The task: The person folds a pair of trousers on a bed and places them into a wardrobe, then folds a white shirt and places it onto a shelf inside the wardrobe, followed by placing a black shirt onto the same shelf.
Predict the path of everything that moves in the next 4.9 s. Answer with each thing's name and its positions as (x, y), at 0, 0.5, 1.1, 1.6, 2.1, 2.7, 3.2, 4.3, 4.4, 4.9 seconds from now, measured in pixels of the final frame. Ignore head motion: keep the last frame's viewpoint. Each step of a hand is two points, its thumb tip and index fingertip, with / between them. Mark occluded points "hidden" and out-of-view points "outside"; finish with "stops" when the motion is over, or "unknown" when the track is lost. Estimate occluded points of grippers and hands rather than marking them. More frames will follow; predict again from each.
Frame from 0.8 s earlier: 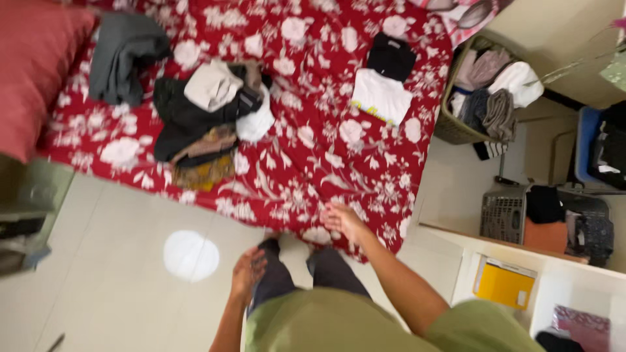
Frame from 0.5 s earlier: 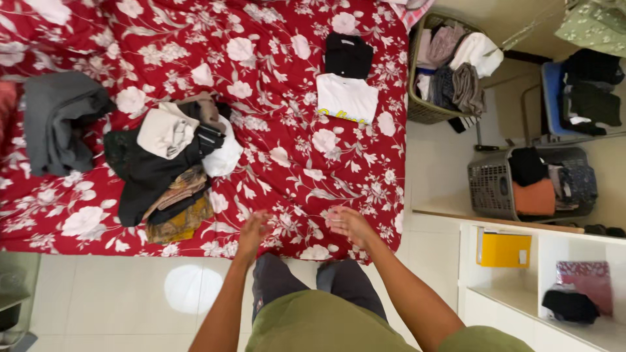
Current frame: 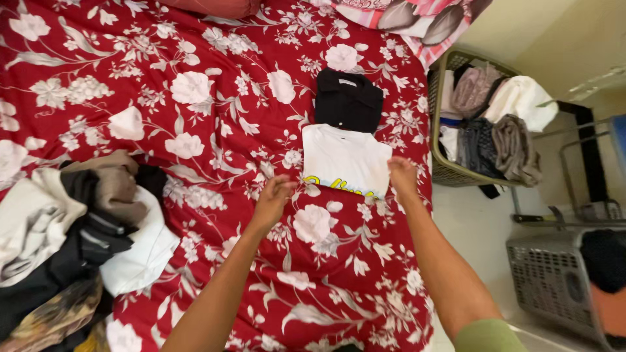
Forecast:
folded black collared shirt: (348, 100) (352, 93) (387, 112) hidden hidden hidden hidden hidden hidden hidden
left hand: (288, 182)/(289, 177) (329, 91)/(321, 92) (283, 146)/(304, 140) outside unknown
right hand: (389, 162)/(388, 159) (367, 98)/(371, 103) (363, 163)/(368, 149) outside unknown

